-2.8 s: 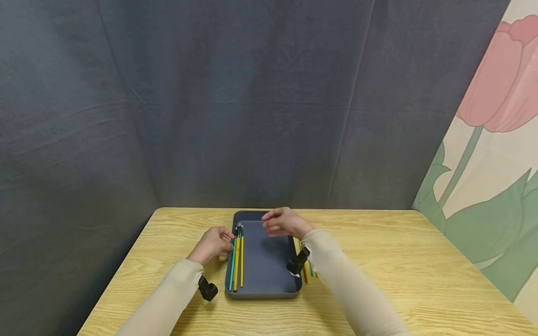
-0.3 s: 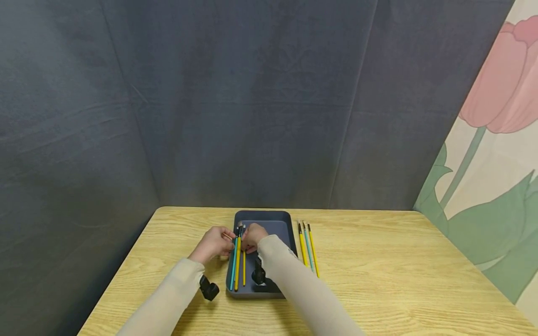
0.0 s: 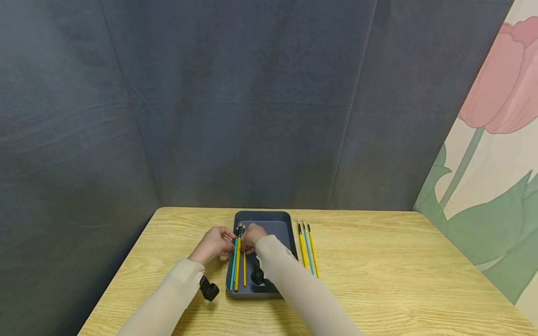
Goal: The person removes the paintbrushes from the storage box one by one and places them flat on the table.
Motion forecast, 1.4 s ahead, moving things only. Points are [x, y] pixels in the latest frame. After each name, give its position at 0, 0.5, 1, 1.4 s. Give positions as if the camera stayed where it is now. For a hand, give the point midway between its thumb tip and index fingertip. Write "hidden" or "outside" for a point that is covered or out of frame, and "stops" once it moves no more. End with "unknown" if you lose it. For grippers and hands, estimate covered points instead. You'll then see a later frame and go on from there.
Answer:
thin yellow paintbrush: [245, 255] [245, 254] [249, 254] [257, 248]
right hand: [248, 247] [249, 246] [250, 242] [259, 236]

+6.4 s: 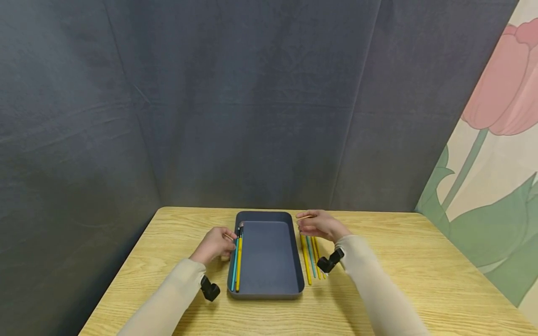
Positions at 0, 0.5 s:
right hand: [304, 221] [277, 223]

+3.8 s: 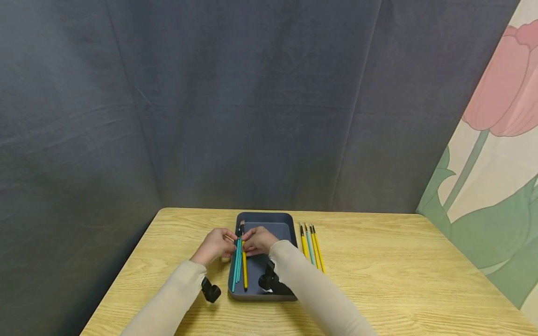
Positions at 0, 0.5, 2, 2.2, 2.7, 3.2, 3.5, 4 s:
wide yellow paintbrush: [244, 256] [255, 245] [321, 239] [325, 243] [326, 251] stops
right hand: [247, 245] [259, 234] [325, 228] [328, 232] [330, 241] [328, 242] stops

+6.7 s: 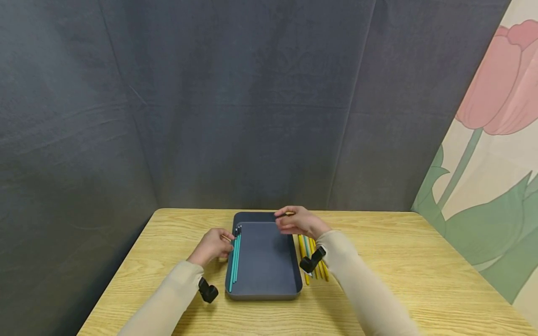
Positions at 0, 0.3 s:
right hand: [283, 220] [266, 223]

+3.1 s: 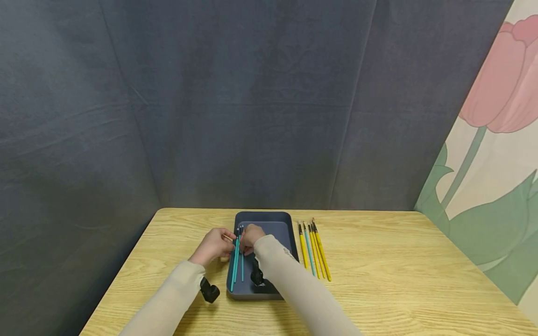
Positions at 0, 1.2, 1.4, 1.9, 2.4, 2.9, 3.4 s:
thin teal paintbrush: [243, 253] [247, 246] [254, 241] [276, 229] [305, 221] [324, 231] [327, 244]
right hand: [249, 247] [250, 239] [257, 234] [280, 222] [311, 215] [328, 223] [331, 234]

